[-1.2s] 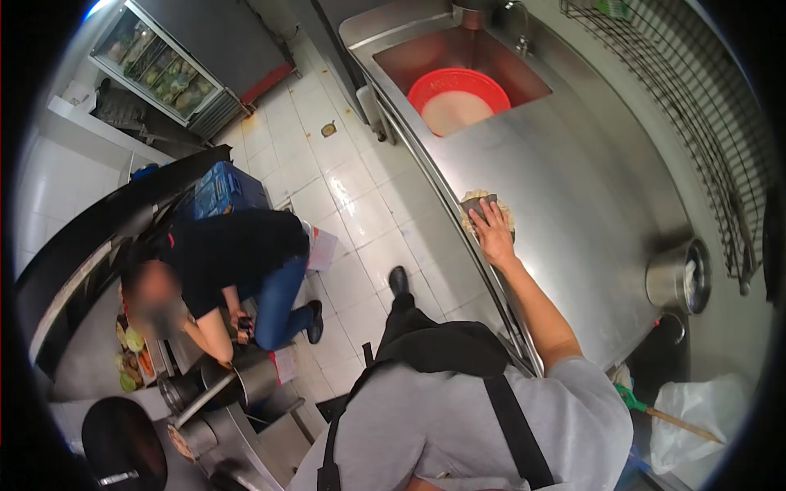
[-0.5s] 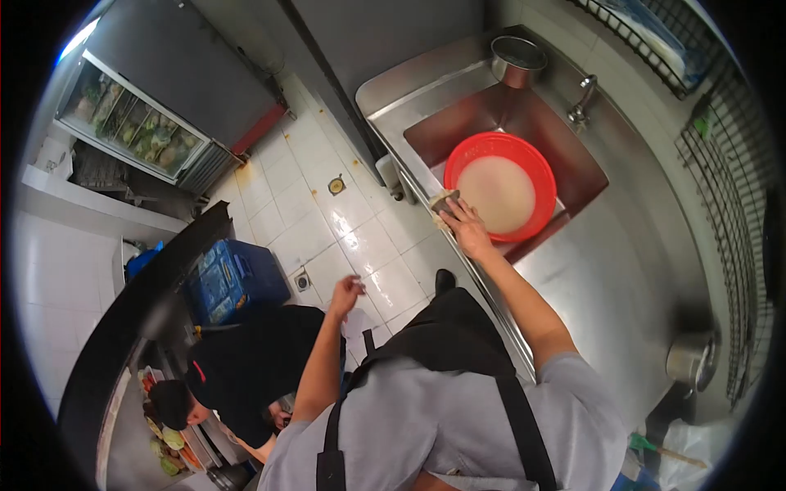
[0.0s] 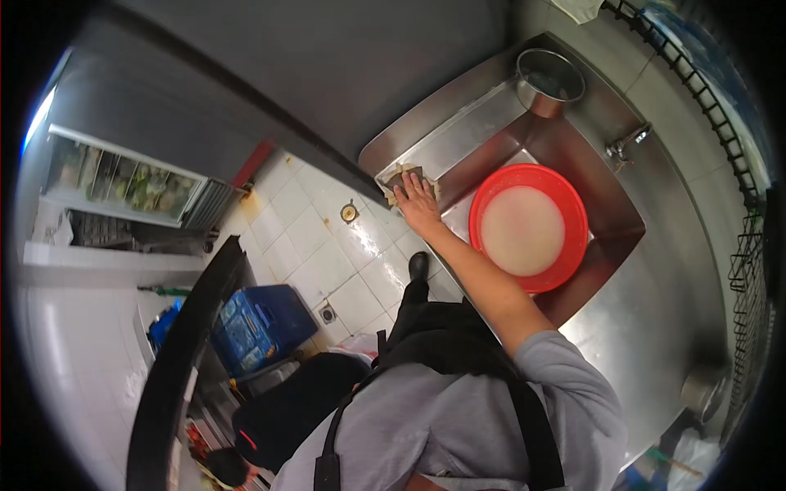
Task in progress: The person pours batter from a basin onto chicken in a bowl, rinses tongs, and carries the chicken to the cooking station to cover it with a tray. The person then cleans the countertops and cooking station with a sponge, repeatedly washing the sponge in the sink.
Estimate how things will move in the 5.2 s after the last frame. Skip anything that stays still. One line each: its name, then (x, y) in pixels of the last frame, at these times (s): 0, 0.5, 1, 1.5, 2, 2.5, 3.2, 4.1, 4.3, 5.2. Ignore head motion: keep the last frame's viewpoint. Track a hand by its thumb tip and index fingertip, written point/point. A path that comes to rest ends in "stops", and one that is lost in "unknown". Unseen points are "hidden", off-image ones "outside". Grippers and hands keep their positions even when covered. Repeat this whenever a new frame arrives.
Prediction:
worn green and yellow sponge: (407, 183) (535, 162) (587, 307) (568, 316) (601, 189) (610, 164) (603, 158) (588, 175) (558, 192) (471, 163)
left hand: (369, 374)/(370, 371) (348, 244)/(354, 241) (492, 212)/(498, 203) (619, 173)/(630, 166) (602, 170)/(600, 159) (613, 150)/(616, 154) (604, 125)/(607, 138) (591, 127)/(588, 146) (574, 154)/(568, 164) (473, 162)/(474, 149)
right hand: (407, 199)/(400, 183) (541, 153)/(541, 145) (604, 306)/(599, 290) (584, 311)/(582, 302) (600, 182)/(607, 178) (601, 177)/(616, 163) (595, 166)/(599, 165) (573, 178)/(573, 184) (571, 193)/(566, 191) (493, 160)/(496, 144)

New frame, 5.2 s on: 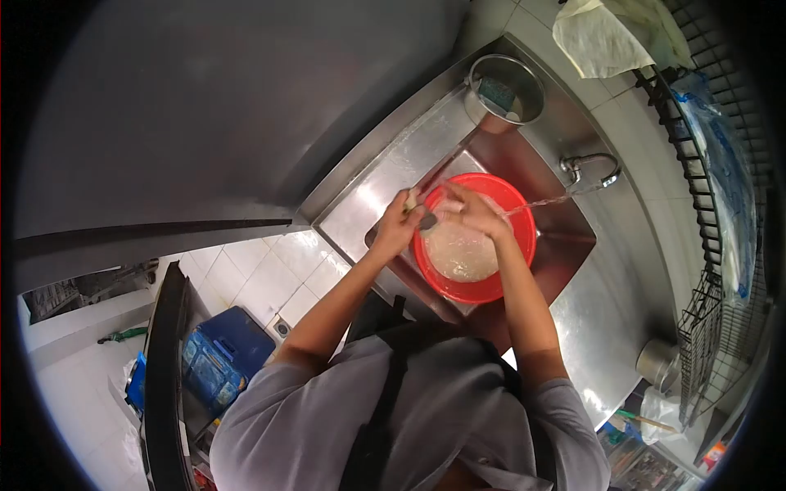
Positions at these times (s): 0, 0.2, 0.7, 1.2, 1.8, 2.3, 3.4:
worn green and yellow sponge: (420, 211) (467, 211) (506, 247) (517, 306) (520, 391) (524, 448) (427, 459)
chrome faucet handle: (570, 168) (570, 168) (570, 168) (570, 168) (573, 170) (580, 215) hidden
left hand: (422, 210)/(423, 193) (402, 221)/(398, 195) (428, 182)/(417, 150) (562, 199)/(558, 201) (576, 185)/(576, 175) (580, 246)/(577, 240) (557, 477)/(560, 475)
right hand: (444, 202)/(446, 180) (461, 227)/(464, 213) (501, 250)/(499, 249) (508, 313)/(510, 309) (515, 397)/(517, 392) (523, 452)/(526, 447) (431, 462)/(426, 458)

